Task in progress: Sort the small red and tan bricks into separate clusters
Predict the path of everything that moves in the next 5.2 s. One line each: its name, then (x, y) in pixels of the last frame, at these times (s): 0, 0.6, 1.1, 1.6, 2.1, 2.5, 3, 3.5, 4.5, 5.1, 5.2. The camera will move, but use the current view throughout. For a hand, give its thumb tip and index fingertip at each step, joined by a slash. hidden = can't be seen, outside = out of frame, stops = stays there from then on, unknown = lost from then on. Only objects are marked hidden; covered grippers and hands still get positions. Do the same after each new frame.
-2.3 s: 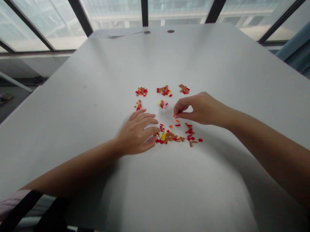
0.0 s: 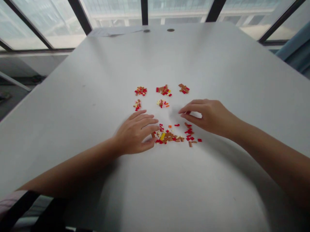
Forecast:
small tan brick: (186, 124) (186, 124) (186, 121) (182, 114) (170, 104) hidden hidden hidden hidden hidden hidden
small red brick: hidden hidden hidden (190, 125) (190, 125) (190, 125) (189, 126) (173, 106) stops
left hand: (155, 136)/(159, 130) (161, 141)/(169, 127) (161, 142)/(168, 128) (162, 145)/(168, 130) stops
right hand: (183, 115)/(178, 116) (189, 116)/(181, 118) (187, 118)/(184, 121) (186, 111)/(181, 112) (170, 105)/(170, 104) (190, 116)/(187, 118) (195, 124)/(192, 128) (176, 106)/(171, 109) (189, 127)/(186, 132) (190, 129)/(185, 131) (191, 131)/(185, 131)

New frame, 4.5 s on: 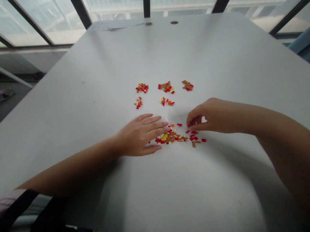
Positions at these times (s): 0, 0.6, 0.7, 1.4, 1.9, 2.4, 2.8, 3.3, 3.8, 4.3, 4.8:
small red brick: (180, 124) (180, 124) (180, 124) (180, 124) (180, 124) (180, 124) (180, 124) (180, 124) (178, 123) (173, 101) (174, 99)
bunch of red bricks: hidden (189, 128) (189, 128) (189, 127) (189, 129) (189, 128) (187, 124) (172, 101) (171, 103) hidden hidden
right hand: (193, 126)/(190, 131) (193, 128)/(188, 130) (194, 131)/(188, 131) (193, 129)/(185, 131) (197, 130)/(190, 129) (192, 127)/(186, 129) (189, 124)/(187, 127) (174, 100)/(171, 102) (179, 122)/(177, 125) (176, 102)/(172, 103) (183, 124)/(181, 126)

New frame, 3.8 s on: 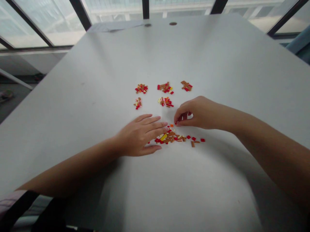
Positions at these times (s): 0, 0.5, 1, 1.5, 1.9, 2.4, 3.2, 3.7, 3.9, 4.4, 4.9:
small red brick: (176, 124) (171, 102) (172, 101) hidden hidden hidden hidden hidden hidden hidden hidden
flat tan brick: (197, 142) (197, 142) (197, 142) (194, 138) (193, 135) (190, 130) (169, 99) hidden hidden hidden hidden
left hand: (160, 146)/(168, 130) (162, 145)/(169, 130) (162, 146)/(168, 131) (160, 145)/(166, 131) (160, 143)/(164, 134) (160, 144)/(165, 134) (161, 144)/(165, 134) (157, 148)/(163, 136) stops
right hand: (177, 123)/(176, 126) (174, 103)/(170, 104) (180, 124)/(179, 127) (197, 135)/(191, 138) (199, 132)/(195, 137) (196, 127)/(193, 134) (172, 100)/(166, 98) (163, 105)/(156, 102) (159, 105)/(152, 97) (166, 95)/(158, 95) (170, 90)/(166, 90)

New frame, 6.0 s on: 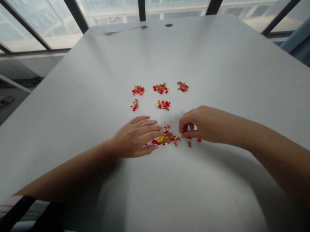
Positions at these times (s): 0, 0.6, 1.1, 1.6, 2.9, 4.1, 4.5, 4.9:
small cream brick: hidden hidden hidden hidden (179, 133) (175, 110) (173, 106) hidden
right hand: (185, 133)/(183, 136) (183, 128)/(180, 133) (172, 109)/(171, 111) (175, 106)/(171, 106) (183, 133)/(177, 135) (182, 106)/(179, 107) (175, 106)/(172, 107) (181, 114)/(178, 116)

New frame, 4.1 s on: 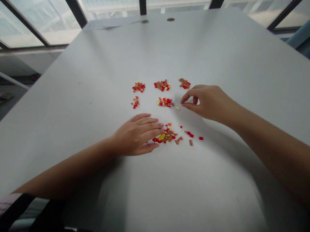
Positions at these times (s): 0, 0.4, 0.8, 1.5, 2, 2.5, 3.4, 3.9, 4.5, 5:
narrow tan brick: (180, 139) (180, 139) (180, 139) (180, 139) (179, 137) (183, 137) (176, 117) (174, 104) hidden hidden
right hand: (184, 104)/(181, 105) (178, 104)/(173, 105) (183, 112)/(180, 114) (188, 129)/(184, 135) (179, 137)/(180, 139) (187, 137)/(183, 140) (179, 116)/(177, 118) (177, 106)/(172, 104) (172, 106)/(168, 99) (171, 100)/(165, 102)

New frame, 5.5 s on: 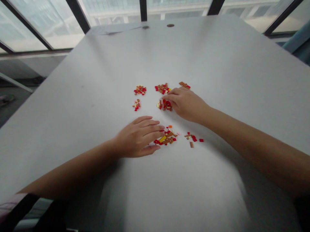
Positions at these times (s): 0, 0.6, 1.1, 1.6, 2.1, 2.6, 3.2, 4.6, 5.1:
small tan brick: hidden hidden hidden hidden (173, 129) (173, 108) (171, 108) hidden hidden
small tan brick: hidden hidden hidden hidden hidden hidden hidden (170, 137) (172, 112)
right hand: (170, 101)/(161, 100) (177, 125)/(175, 128) (175, 127)/(176, 130) (173, 126)/(173, 127) (176, 127)/(174, 129) (176, 108)/(173, 110) (178, 109)/(173, 108) (175, 135)/(170, 140) (176, 112)/(174, 114)

